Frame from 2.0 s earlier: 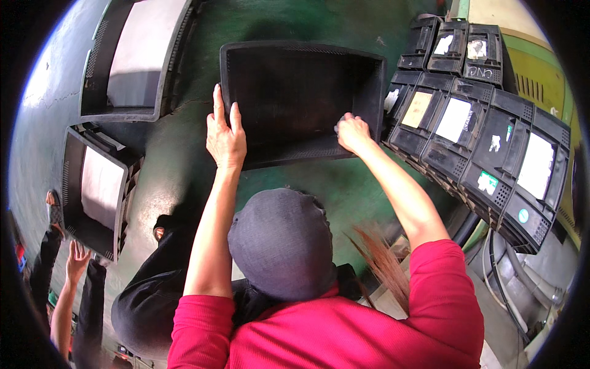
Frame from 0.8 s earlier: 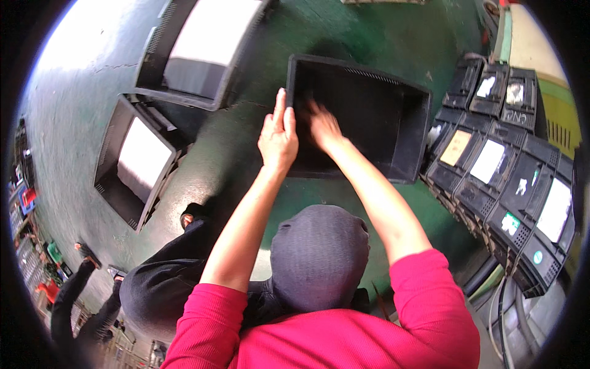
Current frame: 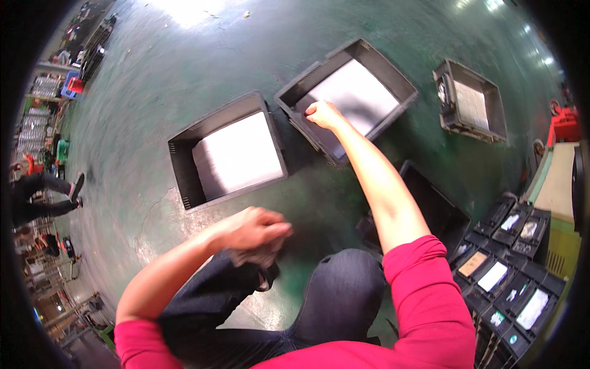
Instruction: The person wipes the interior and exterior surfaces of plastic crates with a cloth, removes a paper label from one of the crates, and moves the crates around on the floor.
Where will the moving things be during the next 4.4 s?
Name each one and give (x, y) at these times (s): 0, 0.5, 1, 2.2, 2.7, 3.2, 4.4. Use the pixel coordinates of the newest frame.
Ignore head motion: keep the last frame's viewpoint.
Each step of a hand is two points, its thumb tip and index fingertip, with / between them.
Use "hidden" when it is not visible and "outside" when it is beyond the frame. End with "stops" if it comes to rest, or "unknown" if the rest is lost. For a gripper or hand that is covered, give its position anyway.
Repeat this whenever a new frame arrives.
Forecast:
black plastic crate: (426, 214) (426, 214) (426, 214) (426, 214) (426, 214) (425, 213) (312, 59)
black plastic crate: (347, 100) (347, 100) (347, 100) (347, 100) (347, 100) (344, 99) (358, 191)
gray cloth: (258, 253) (183, 271) (194, 243) (238, 208) (236, 201) (287, 169) (289, 253)
white paper sheet: (348, 103) (353, 99) (398, 124) (408, 220) (310, 61) stops
left hand: (287, 230)/(286, 234) (194, 248)/(201, 252) (210, 220)/(214, 224) (266, 192)/(261, 196) (270, 186)/(263, 188) (338, 168)/(330, 155) (311, 230)/(304, 235)
right hand: (309, 117)/(307, 112) (312, 106)/(313, 106) (452, 153)/(452, 142) (420, 217)/(436, 204) (436, 225)/(457, 214) (467, 237)/(479, 230) (348, 95)/(354, 87)

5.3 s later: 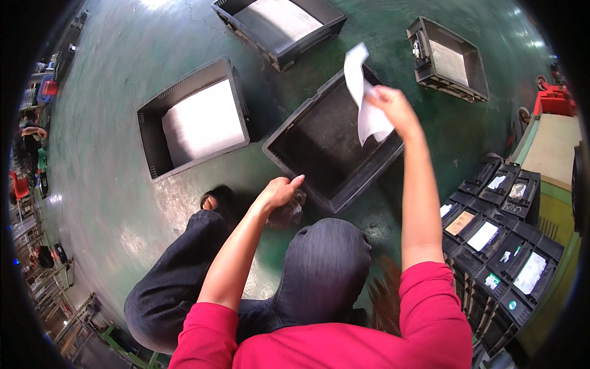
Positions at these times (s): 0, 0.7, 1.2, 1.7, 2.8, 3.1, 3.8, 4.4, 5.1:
black plastic crate: (334, 140) (341, 139) (354, 138) (389, 132) (378, 142) (379, 144) (387, 143) (384, 143) (382, 140)
gray cloth: (287, 210) (284, 191) (245, 161) (253, 118) (384, 137) (368, 131) (352, 128) (358, 115) (394, 135)
white paper sheet: (366, 97) (220, 89) stops
left hand: (303, 176)/(289, 191) (295, 158)/(285, 169) (251, 123)/(262, 136) (221, 83)/(237, 67) (385, 95)/(373, 79) (328, 114)/(324, 93) (331, 130)/(330, 107) (329, 131)/(326, 108) (328, 129)/(323, 108)
right hand: (366, 98)/(362, 98) (333, 149)/(307, 116) (408, 165)/(412, 164) (431, 174)/(416, 167) (386, 209)/(389, 196) (370, 154)/(384, 137) (327, 128)/(335, 114) (344, 120)/(348, 119) (397, 144)/(397, 139)

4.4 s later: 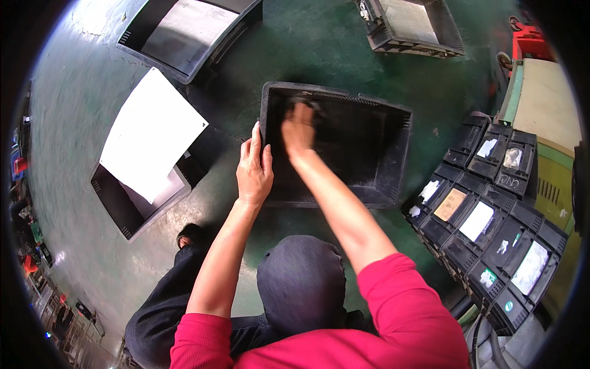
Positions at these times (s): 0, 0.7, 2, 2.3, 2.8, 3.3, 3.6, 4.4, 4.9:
gray cloth: (302, 109) (350, 120) (357, 174) (285, 161) (298, 160) (259, 110) (259, 119) (342, 96) (336, 81)
left hand: (267, 149)/(256, 124) (265, 147)/(253, 124) (267, 146)/(254, 124) (266, 144)/(254, 123) (262, 144)/(251, 124) (246, 135)/(261, 125) (235, 145)/(256, 135) (274, 147)/(259, 124) (271, 150)/(257, 123)
right hand: (288, 119)/(294, 116) (357, 128)/(356, 122) (363, 185)/(362, 178) (287, 172)/(286, 169) (291, 169)/(279, 158) (254, 138)/(259, 132) (247, 150)/(251, 142) (347, 94)/(353, 92) (339, 75)/(347, 73)

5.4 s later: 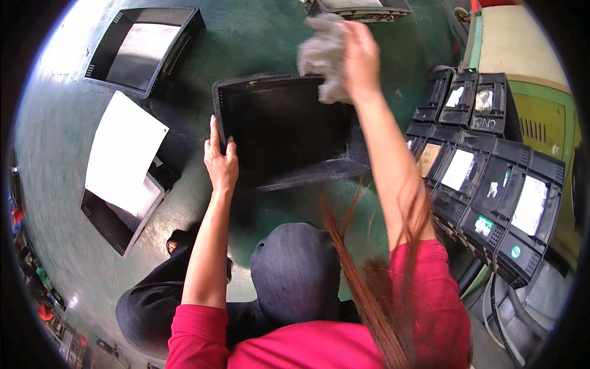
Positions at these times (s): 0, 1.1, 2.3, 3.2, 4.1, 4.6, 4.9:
black plastic crate: (290, 132) (307, 117) (307, 126) (300, 137) (309, 140) (309, 132) (309, 126)
gray cloth: (324, 57) (281, 173) (319, 150) (328, 120) (315, 116) (268, 104) (278, 140)
right hand: (339, 27)/(334, 30) (267, 174)/(273, 167) (295, 168)/(295, 164) (330, 109)/(337, 100) (292, 104)/(301, 105) (250, 126)/(251, 125) (261, 170)/(260, 169)

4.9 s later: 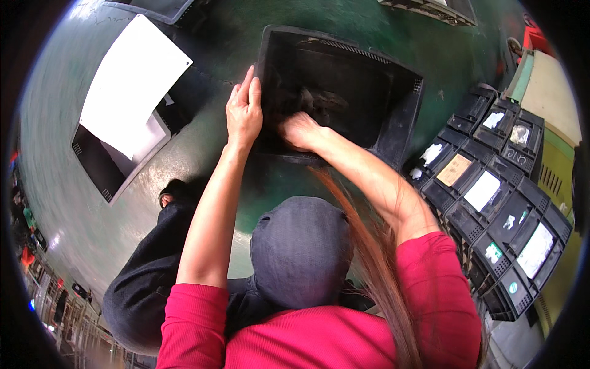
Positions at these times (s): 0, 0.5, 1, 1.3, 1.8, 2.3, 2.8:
gray cloth: (309, 103) (349, 119) (317, 131) (346, 110) (408, 159) (417, 207) (172, 187)
white paper sheet: (134, 85) (134, 85) (134, 85) (136, 75) (291, 72) (353, 102) (330, 98)
left hand: (257, 82)/(254, 68) (260, 80)/(252, 68) (193, 79)/(164, 78) (112, 126)/(117, 132) (366, 111)/(365, 89) (412, 134)/(395, 115) (259, 40)/(250, 97)
right hand: (284, 132)/(282, 131) (361, 142)/(349, 143) (327, 121)/(312, 112) (370, 112)/(359, 94) (427, 186)/(430, 168) (425, 223)/(432, 205) (322, 127)/(343, 84)

